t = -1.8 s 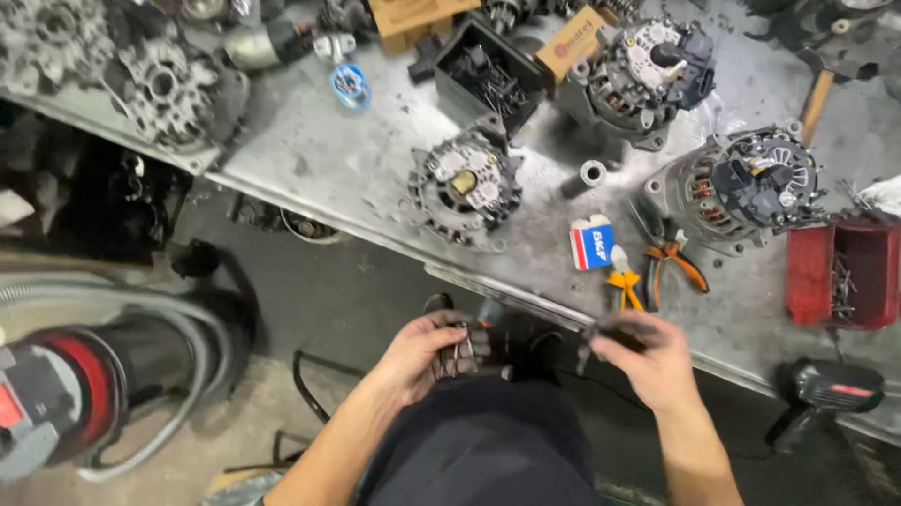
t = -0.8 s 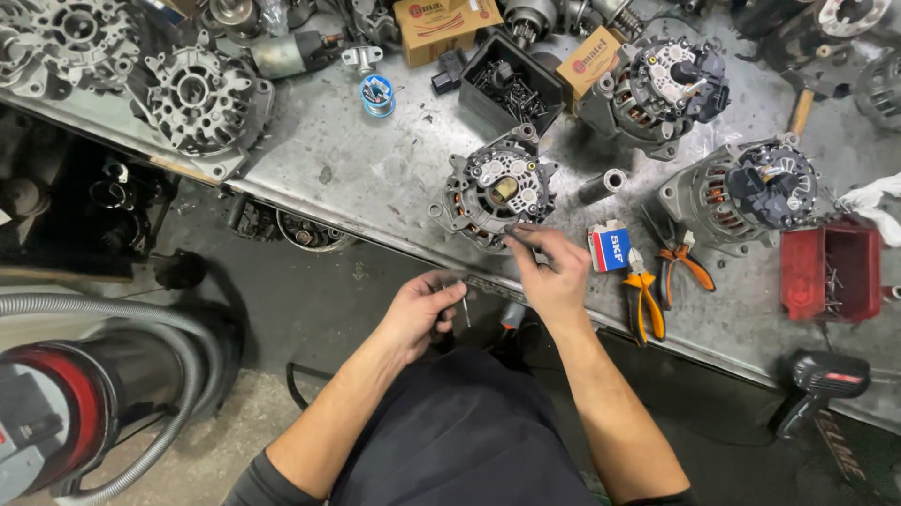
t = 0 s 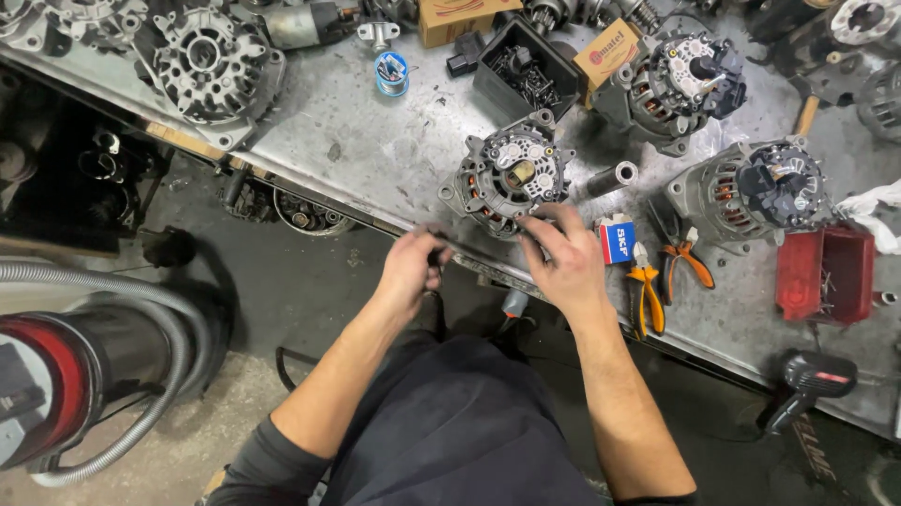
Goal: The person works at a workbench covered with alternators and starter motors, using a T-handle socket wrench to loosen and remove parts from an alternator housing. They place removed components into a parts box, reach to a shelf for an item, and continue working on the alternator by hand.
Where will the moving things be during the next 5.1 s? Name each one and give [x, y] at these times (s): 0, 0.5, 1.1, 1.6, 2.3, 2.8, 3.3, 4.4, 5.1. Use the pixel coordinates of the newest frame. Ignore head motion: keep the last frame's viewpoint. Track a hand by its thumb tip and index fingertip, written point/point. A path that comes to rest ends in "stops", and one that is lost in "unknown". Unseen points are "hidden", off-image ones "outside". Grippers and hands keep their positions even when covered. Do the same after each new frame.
handful of long bolts: [435, 257] hidden hidden [506, 292] [502, 293] [498, 293] [484, 287] hidden hidden
left hand: [438, 243]/[448, 232] [466, 232]/[467, 191] [507, 290]/[509, 270] [518, 298]/[509, 294] [481, 284]/[477, 287] [498, 299]/[509, 244] [492, 314]/[502, 267] [451, 227]/[453, 214] [463, 232]/[460, 201]
right hand: [520, 238]/[521, 221] [517, 237]/[525, 216] [576, 226]/[596, 197] [551, 294]/[561, 279] [568, 233]/[570, 216] [514, 305]/[522, 285] [505, 306]/[509, 290] [509, 212]/[518, 198] [502, 223]/[501, 201]

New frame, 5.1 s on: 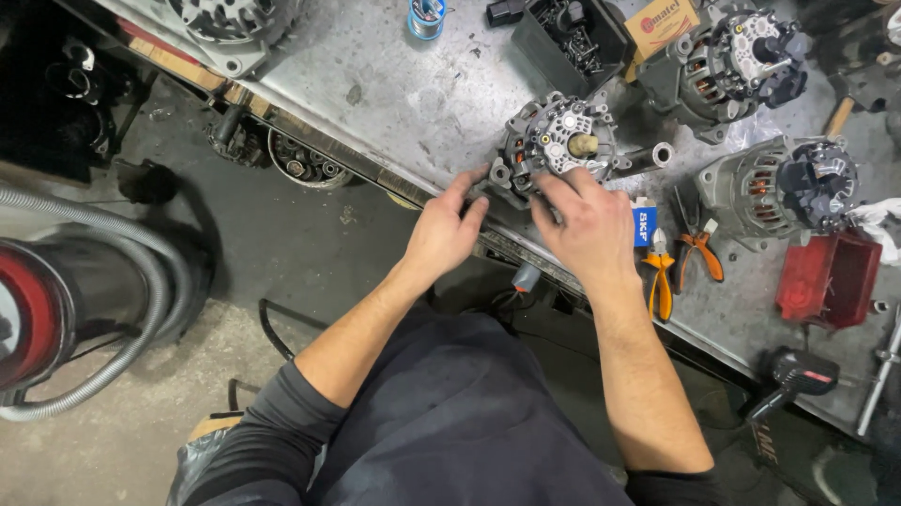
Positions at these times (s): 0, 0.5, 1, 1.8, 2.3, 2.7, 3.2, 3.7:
left hand: [485, 204]/[484, 169] [516, 272]/[528, 245] [515, 162]/[507, 144] [502, 185]/[513, 167] [489, 183]/[511, 171] [471, 176]/[495, 169] [469, 184]/[489, 164] [473, 180]/[508, 135]
right hand: [533, 199]/[535, 175] [588, 227]/[588, 214] [598, 272]/[607, 266] [657, 289]/[667, 283] [671, 333]/[676, 327] [675, 313]/[678, 308] [637, 282]/[636, 277] [554, 248]/[577, 241]

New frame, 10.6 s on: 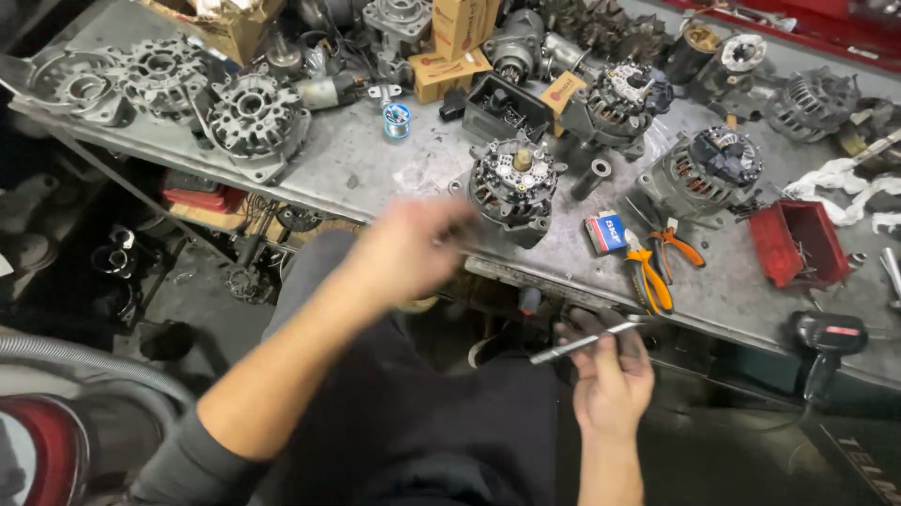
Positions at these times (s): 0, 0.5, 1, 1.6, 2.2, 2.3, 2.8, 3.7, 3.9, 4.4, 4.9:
open alternator with exposed rectifier: [511, 187] [524, 188] [534, 192] [529, 185] [525, 185] [521, 185] [522, 179] [524, 180] [523, 179] [536, 169] [520, 173]
T-handle socket wrench: [588, 339] [639, 231] [602, 177] [591, 171] [588, 163] [578, 166] [573, 159] [578, 167] [581, 169] [648, 129] [559, 166]
left hand: [461, 241]/[476, 222] [512, 208]/[505, 119] [504, 233]/[524, 127] [516, 219]/[526, 142] [503, 197]/[503, 138] [500, 204]/[501, 136] [486, 219]/[509, 127] [487, 220]/[509, 126] [489, 218]/[507, 127] [490, 202]/[499, 150] [505, 206]/[502, 158]
right hand: [605, 335]/[603, 313] [640, 231]/[649, 213] [575, 193]/[580, 181] [548, 191]/[571, 183] [551, 183]/[570, 175] [547, 187]/[564, 174] [545, 183]/[556, 172] [550, 187]/[555, 169] [549, 187]/[564, 173] [619, 137]/[623, 121] [542, 181]/[544, 164]

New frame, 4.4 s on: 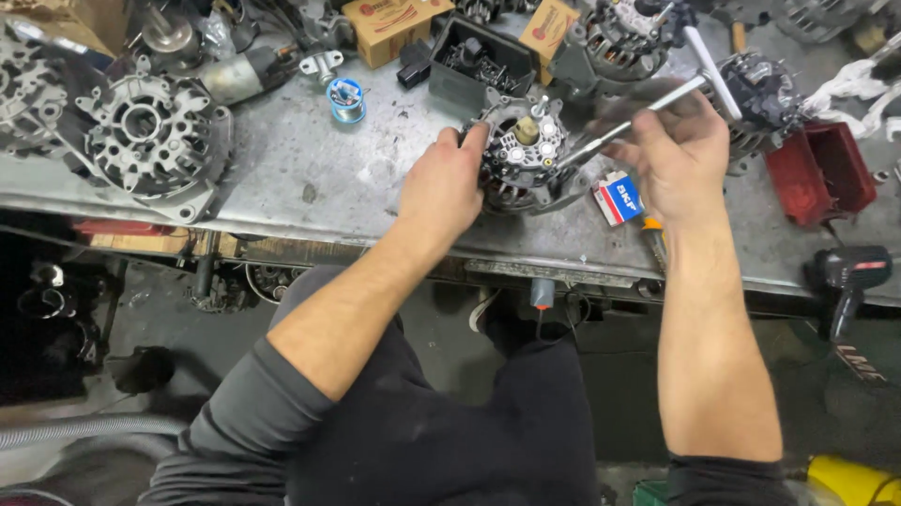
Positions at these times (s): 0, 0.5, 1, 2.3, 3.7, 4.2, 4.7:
open alternator with exposed rectifier: [522, 153] [506, 163] [511, 168] [512, 169] [508, 168] [520, 161] [519, 181]
T-handle socket wrench: [664, 101] [555, 154] [578, 152] [555, 150] [570, 158] [613, 145] [566, 162]
left hand: [474, 201]/[477, 138] [495, 207]/[484, 150] [505, 161]/[502, 138] [558, 185]/[543, 156] [476, 221]/[491, 94] [513, 229]/[497, 112] [470, 213]/[492, 140]
right hand: [628, 114]/[632, 92] [536, 174]/[536, 153] [525, 178]/[552, 164] [545, 189]/[549, 170] [533, 180]/[553, 167] [585, 153]/[594, 137] [539, 182]/[539, 160]

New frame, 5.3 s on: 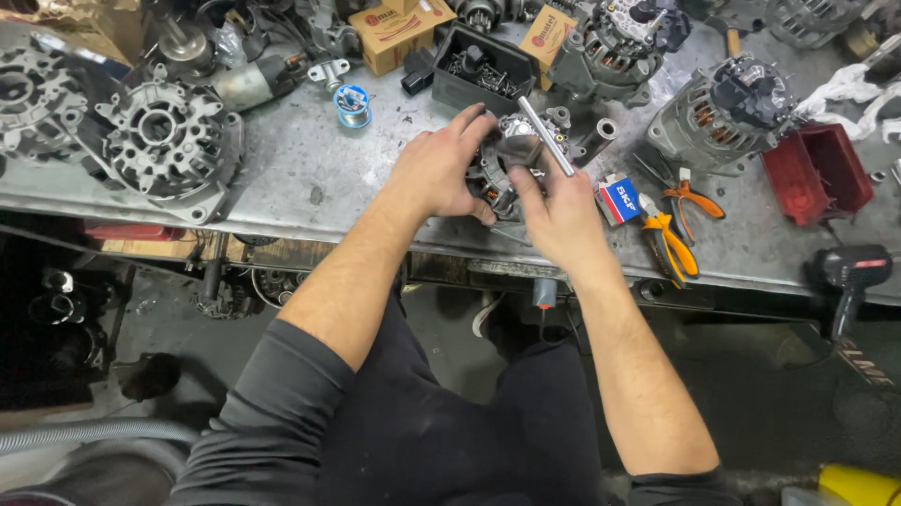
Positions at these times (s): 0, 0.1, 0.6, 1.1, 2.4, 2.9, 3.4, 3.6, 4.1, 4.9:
open alternator with exposed rectifier: [514, 171] [510, 169] [525, 164] [541, 155] [524, 190] [552, 185] [532, 175] [534, 181] [529, 163] [538, 154]
T-handle socket wrench: [543, 141] [544, 145] [567, 134] [571, 169] [527, 142] [560, 132] [544, 129] [553, 141] [557, 153] [574, 157]
left hand: [484, 226]/[490, 118] [489, 227]/[490, 121] [531, 218]/[499, 160] [572, 198]/[565, 159] [549, 189]/[535, 167] [553, 175]/[539, 153] [551, 181]/[537, 147] [550, 184]/[541, 153] [554, 208]/[533, 184] [554, 205]/[530, 176]
right hand: [512, 171]/[513, 144] [516, 170]/[523, 150] [546, 170]/[559, 148] [557, 194]/[569, 171] unknown

